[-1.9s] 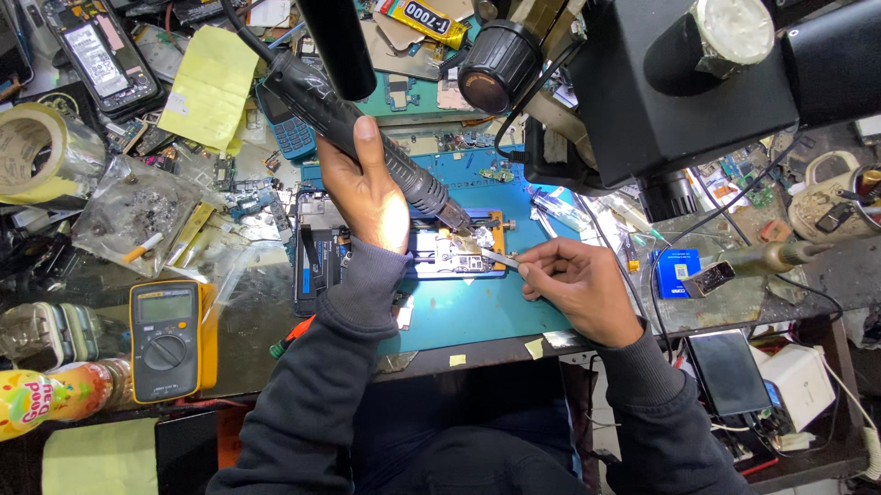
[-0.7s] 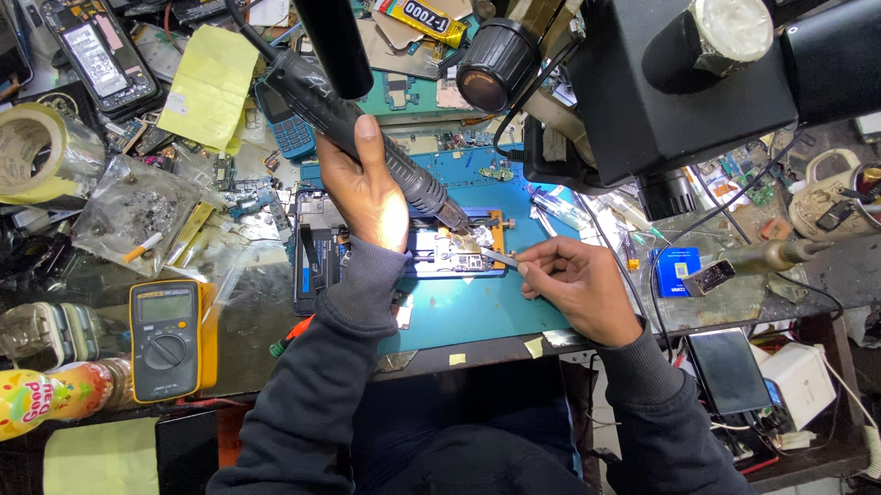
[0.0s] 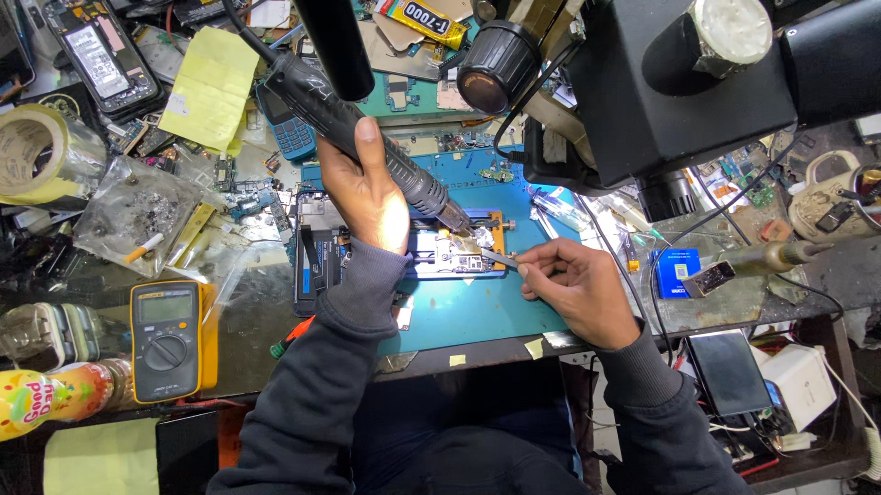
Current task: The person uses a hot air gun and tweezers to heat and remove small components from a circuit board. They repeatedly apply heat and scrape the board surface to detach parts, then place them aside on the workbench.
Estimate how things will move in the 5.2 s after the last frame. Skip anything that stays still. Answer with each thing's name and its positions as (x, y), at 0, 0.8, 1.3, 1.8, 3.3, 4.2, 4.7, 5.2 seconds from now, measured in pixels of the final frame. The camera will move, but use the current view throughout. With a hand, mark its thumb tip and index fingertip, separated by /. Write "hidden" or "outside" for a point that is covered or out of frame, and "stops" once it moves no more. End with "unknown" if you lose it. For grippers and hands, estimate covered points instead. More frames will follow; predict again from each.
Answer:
black hot air gun: (361, 140) (355, 139) (341, 135) (340, 137) (353, 136) (354, 137) (359, 140) (365, 142)
left hand: (363, 125)/(358, 117) (357, 121)/(353, 115) (341, 117)/(340, 114) (341, 121)/(339, 117) (354, 119)/(351, 114) (356, 122)/(356, 119) (361, 123)/(357, 118) (364, 122)/(359, 115)

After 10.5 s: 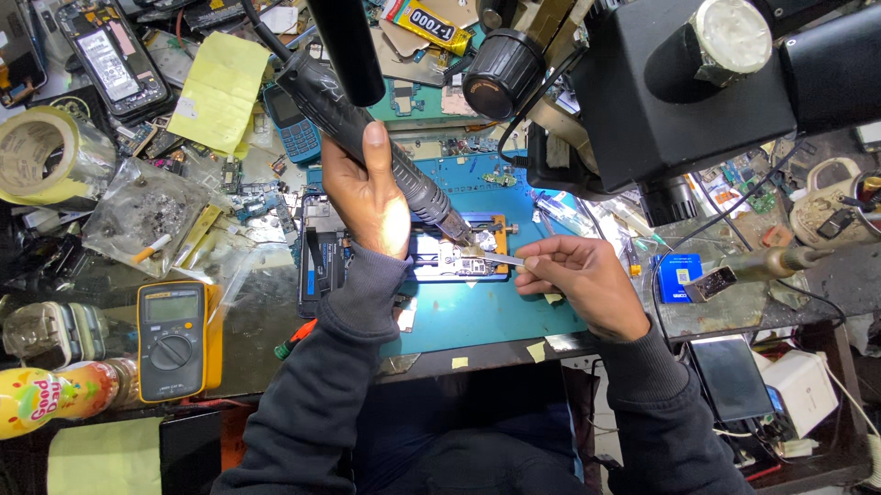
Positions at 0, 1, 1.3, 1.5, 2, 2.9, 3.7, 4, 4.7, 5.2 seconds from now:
black hot air gun: (369, 147) (347, 138) (349, 140) (357, 141) (372, 144) (370, 145) (350, 138) (355, 139) (364, 142) (370, 143)
left hand: (373, 127)/(367, 119) (348, 121)/(346, 121) (356, 124)/(355, 122) (361, 125)/(358, 118) (377, 129)/(371, 120) (374, 128)/(370, 120) (356, 125)/(349, 120) (361, 125)/(352, 119) (368, 127)/(364, 121) (372, 127)/(368, 122)
right hand: (527, 265)/(520, 255) (527, 259)/(540, 256) (526, 260)/(543, 259) (527, 259)/(545, 260) (526, 259)/(548, 261) stops

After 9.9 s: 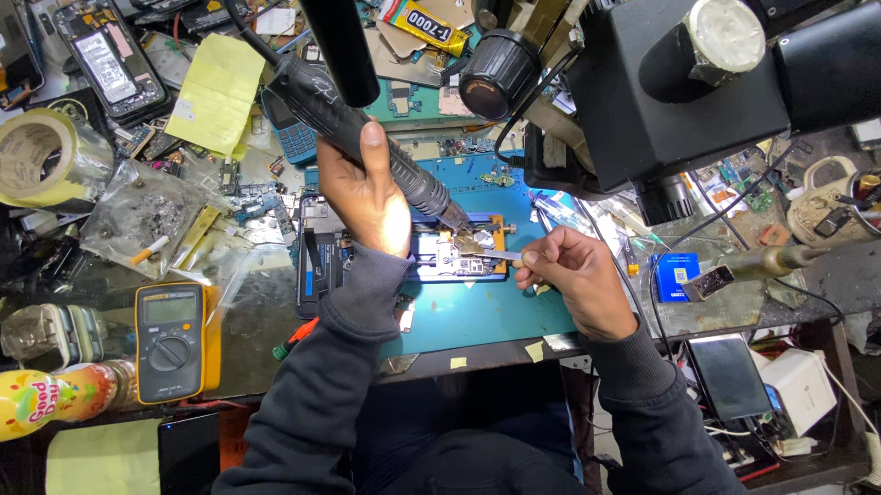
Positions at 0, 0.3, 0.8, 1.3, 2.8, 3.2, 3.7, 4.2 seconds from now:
black hot air gun: (366, 143) (373, 144) (357, 143) (335, 139) (312, 141) (312, 142) (306, 141) (319, 156)
metal tweezers: (505, 254) (505, 254) (502, 257) (501, 286) (494, 241) (495, 242) (532, 239) (521, 266)
left hand: (367, 126)/(361, 118) (377, 127)/(369, 121) (359, 128)/(355, 121) (342, 128)/(336, 121) (345, 146)/(308, 127) (350, 147)/(312, 127) (346, 144)/(307, 127) (376, 171)/(301, 137)
right hand: (523, 255)/(550, 263) (523, 255)/(551, 262) (518, 261)/(544, 265) (524, 290)/(524, 276) (515, 245)/(512, 249) (517, 243)/(512, 246) (555, 247)/(552, 247) (530, 269)/(530, 262)

